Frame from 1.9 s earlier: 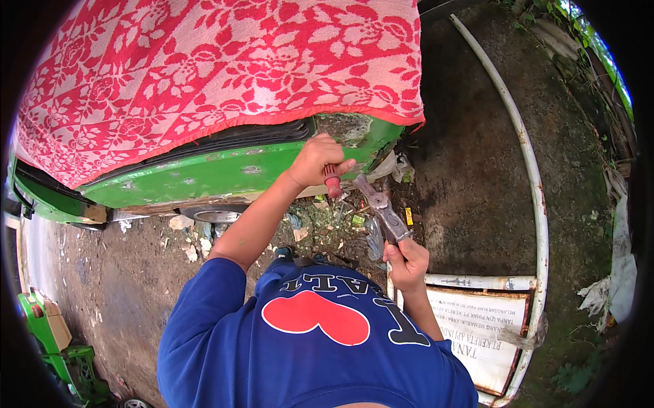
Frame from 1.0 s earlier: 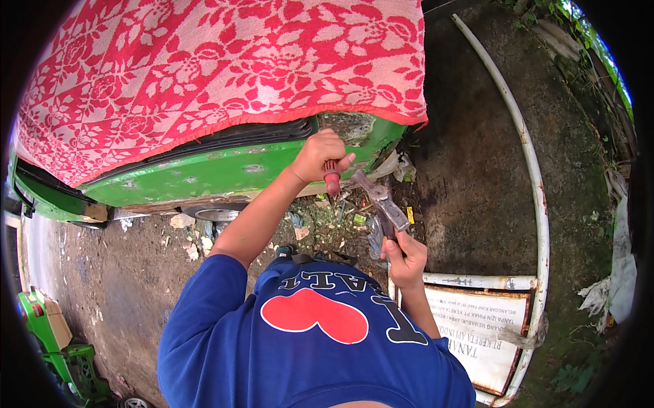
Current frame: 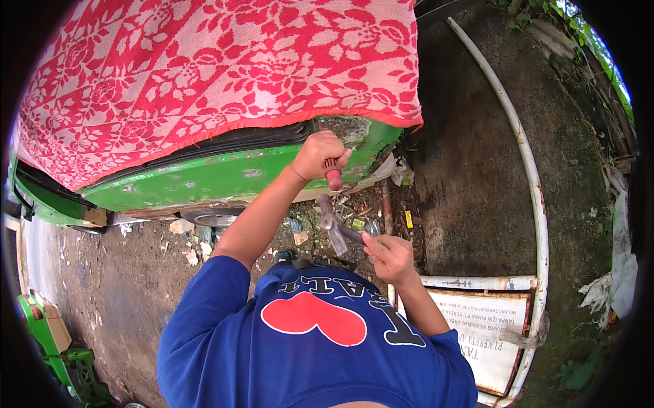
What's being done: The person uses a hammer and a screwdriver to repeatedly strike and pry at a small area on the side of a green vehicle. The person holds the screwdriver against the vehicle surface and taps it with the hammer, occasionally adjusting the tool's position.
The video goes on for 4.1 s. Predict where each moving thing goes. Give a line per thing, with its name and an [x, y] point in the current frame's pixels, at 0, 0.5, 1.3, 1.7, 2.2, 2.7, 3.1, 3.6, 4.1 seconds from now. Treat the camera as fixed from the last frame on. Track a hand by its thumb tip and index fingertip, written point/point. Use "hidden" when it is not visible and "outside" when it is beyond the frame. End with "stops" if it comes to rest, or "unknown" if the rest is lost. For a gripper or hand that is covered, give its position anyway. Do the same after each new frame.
red-handled screwdriver: [332, 170] [325, 167] [325, 176] [320, 173] [319, 175] [325, 177] [336, 171] [333, 171] [329, 171]
metal hammer with dark grip: [341, 231] [350, 225] [365, 215] [367, 222] [374, 215] [363, 217] [360, 241] [358, 225] [344, 236]
right hand: [365, 250]/[361, 235] [364, 247]/[363, 232] [365, 244]/[367, 226] [363, 249]/[362, 242] [369, 242]/[368, 230] [363, 246]/[365, 229] [355, 258]/[356, 241] [354, 255]/[356, 237] [348, 253]/[349, 236]

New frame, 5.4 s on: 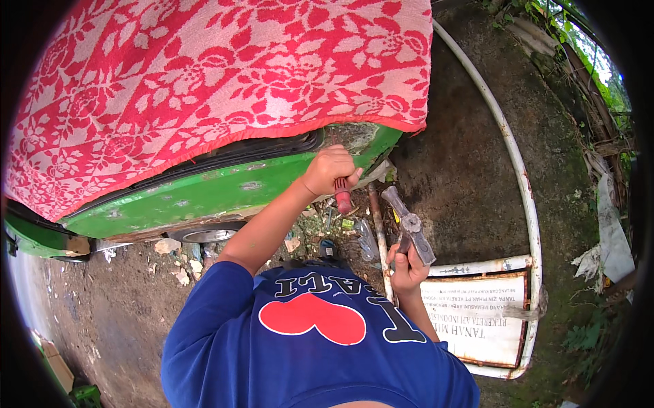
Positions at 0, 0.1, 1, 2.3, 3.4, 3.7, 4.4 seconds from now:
red-handled screwdriver: [341, 190] [338, 192] [340, 186] [294, 176] [296, 176] [293, 174] [288, 174]
metal hammer with dark grip: [407, 235] [404, 230] [403, 223] [383, 223] [324, 237] [332, 230] [335, 225]
left hand: [359, 170]/[341, 174] [357, 172]/[338, 176] [359, 165]/[339, 170] [315, 156]/[318, 162] [318, 152]/[317, 162] [315, 150]/[314, 161] [313, 150]/[314, 162]
right hand: [394, 253]/[394, 241] [394, 251]/[395, 237] [396, 249]/[401, 226] [382, 251]/[385, 232] [356, 260]/[347, 245] [362, 256]/[356, 238] [361, 251]/[356, 232]

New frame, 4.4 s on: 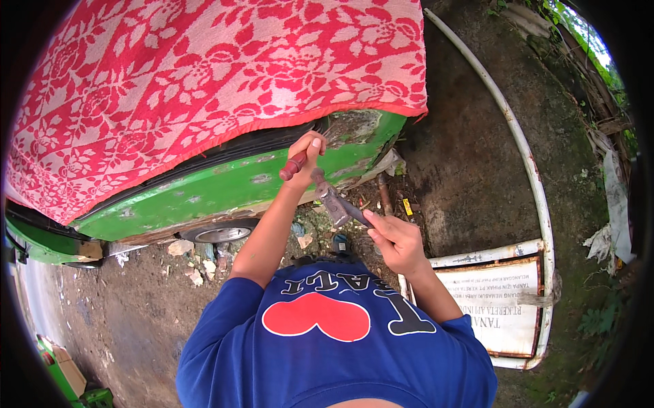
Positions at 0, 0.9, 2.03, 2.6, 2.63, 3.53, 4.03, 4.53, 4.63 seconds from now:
red-handled screwdriver: [296, 162] [312, 166] [315, 167] [339, 177] [342, 177] [371, 174] [379, 180] [366, 180] [365, 181]
metal hammer with dark grip: [343, 206] [392, 204] [394, 203] [397, 205] [397, 205] [417, 203] [431, 230] stops
left hand: [318, 137]/[321, 150] [337, 146]/[328, 150] [331, 161]/[330, 152] [346, 170]/[349, 162] [348, 171]/[351, 162] [377, 177]/[363, 162] [374, 194]/[369, 175] [365, 192]/[357, 176] [364, 191]/[355, 175]
right hand: [370, 231]/[364, 210] [396, 230]/[398, 207] [399, 230]/[402, 208] [402, 233]/[405, 212] [402, 233]/[405, 212] [417, 228]/[422, 208] [423, 244]/[424, 231] stops

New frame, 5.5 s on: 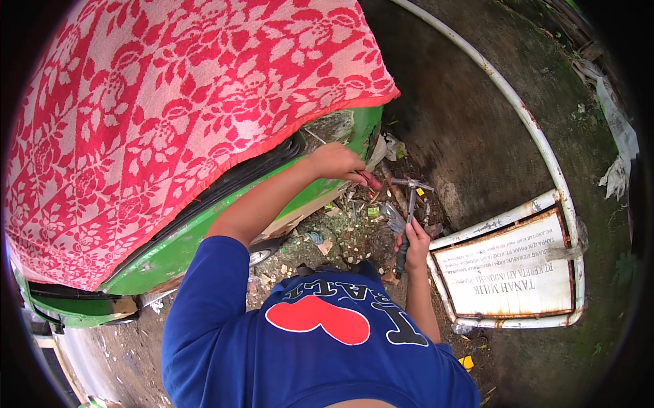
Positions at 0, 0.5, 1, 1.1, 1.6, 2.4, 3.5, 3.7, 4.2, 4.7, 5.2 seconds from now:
red-handled screwdriver: [364, 175] [362, 180] [357, 185] [352, 190] [352, 191] [364, 180] [369, 175] [369, 174] [371, 170] [375, 166] [379, 160]
metal hammer with dark grip: [410, 214] [390, 227] [377, 231] [375, 230] [390, 239] [382, 234] [401, 232] [396, 225] [397, 221] [400, 213] [395, 206]
left hand: [361, 187]/[353, 173] [357, 186]/[351, 175] [350, 193]/[346, 179] [347, 195]/[342, 181] [346, 196]/[341, 184] [359, 186]/[354, 174] [365, 183]/[360, 171] [365, 183]/[359, 170] [368, 180]/[360, 168] [372, 175]/[363, 163] [375, 169]/[368, 157]
right hand: [408, 224]/[404, 213] [387, 238]/[393, 225] [381, 240]/[387, 228] [376, 240]/[382, 227] [389, 247]/[395, 235] [383, 244]/[388, 231] [399, 241]/[407, 228] [397, 238]/[405, 224] [399, 232]/[408, 219] [405, 224]/[412, 212] [397, 217]/[405, 202]

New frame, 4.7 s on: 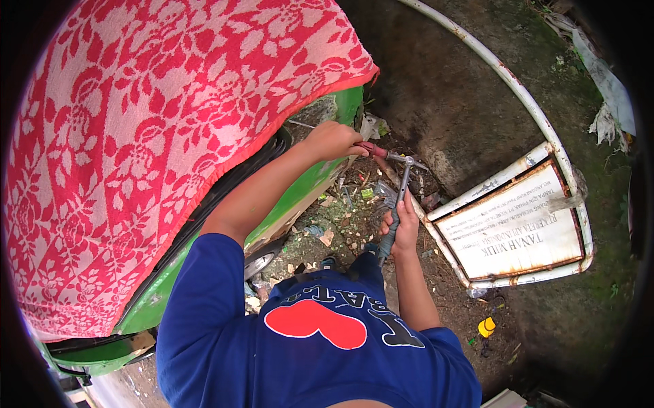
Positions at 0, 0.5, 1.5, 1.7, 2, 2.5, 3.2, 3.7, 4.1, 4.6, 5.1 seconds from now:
red-handled screwdriver: [367, 148] [370, 140] [369, 142] [369, 141] [367, 142] [364, 147] [354, 159] [350, 159] [349, 153] [355, 135] [340, 163]
metal hammer with dark grip: [402, 191] [395, 185] [408, 184] [428, 184] [410, 183] [423, 184] [430, 191] [424, 201] [427, 201] [412, 187] [413, 196]
left hand: [366, 157]/[355, 146] [369, 151]/[358, 140] [368, 153]/[355, 141] [367, 152]/[356, 141] [369, 152]/[356, 141] [362, 158]/[357, 142] [352, 161]/[342, 151] [347, 161]/[339, 153] [348, 156]/[339, 148] [352, 142]/[341, 136] [341, 159]/[328, 154]
right hand: [408, 201]/[413, 187] [400, 195]/[404, 178] [412, 196]/[414, 181] [420, 195]/[423, 179] [415, 195]/[419, 179] [423, 195]/[426, 177] [428, 207]/[433, 188] [422, 213]/[425, 195] [421, 222]/[433, 198] [414, 211]/[426, 183] [406, 216]/[409, 192]

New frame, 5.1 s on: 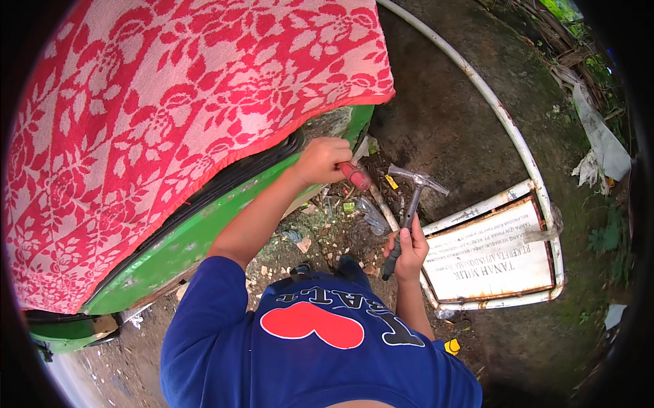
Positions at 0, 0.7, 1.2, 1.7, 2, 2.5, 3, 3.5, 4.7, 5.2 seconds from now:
red-handled screwdriver: [349, 171] [304, 201] [281, 216] [288, 204] [291, 202] [303, 185] [299, 174] [290, 174] [292, 173] [296, 172]
metal hammer with dark grip: [411, 211] [400, 225] [399, 216] [410, 202] [413, 192] [417, 186] [398, 180] [409, 184] [411, 183] [406, 181]
left hand: [350, 168]/[339, 162] [302, 202]/[311, 193] [295, 212]/[292, 212] [301, 195]/[301, 200] [307, 190]/[307, 188] [317, 175]/[318, 170] [315, 168]/[311, 164] stops
right hand: [404, 229]/[407, 207] [385, 251]/[390, 230] [390, 238]/[389, 223] [408, 222]/[403, 212] [413, 212]/[407, 203] [419, 205]/[411, 198] [404, 199]/[396, 192] [412, 204]/[404, 196] stops

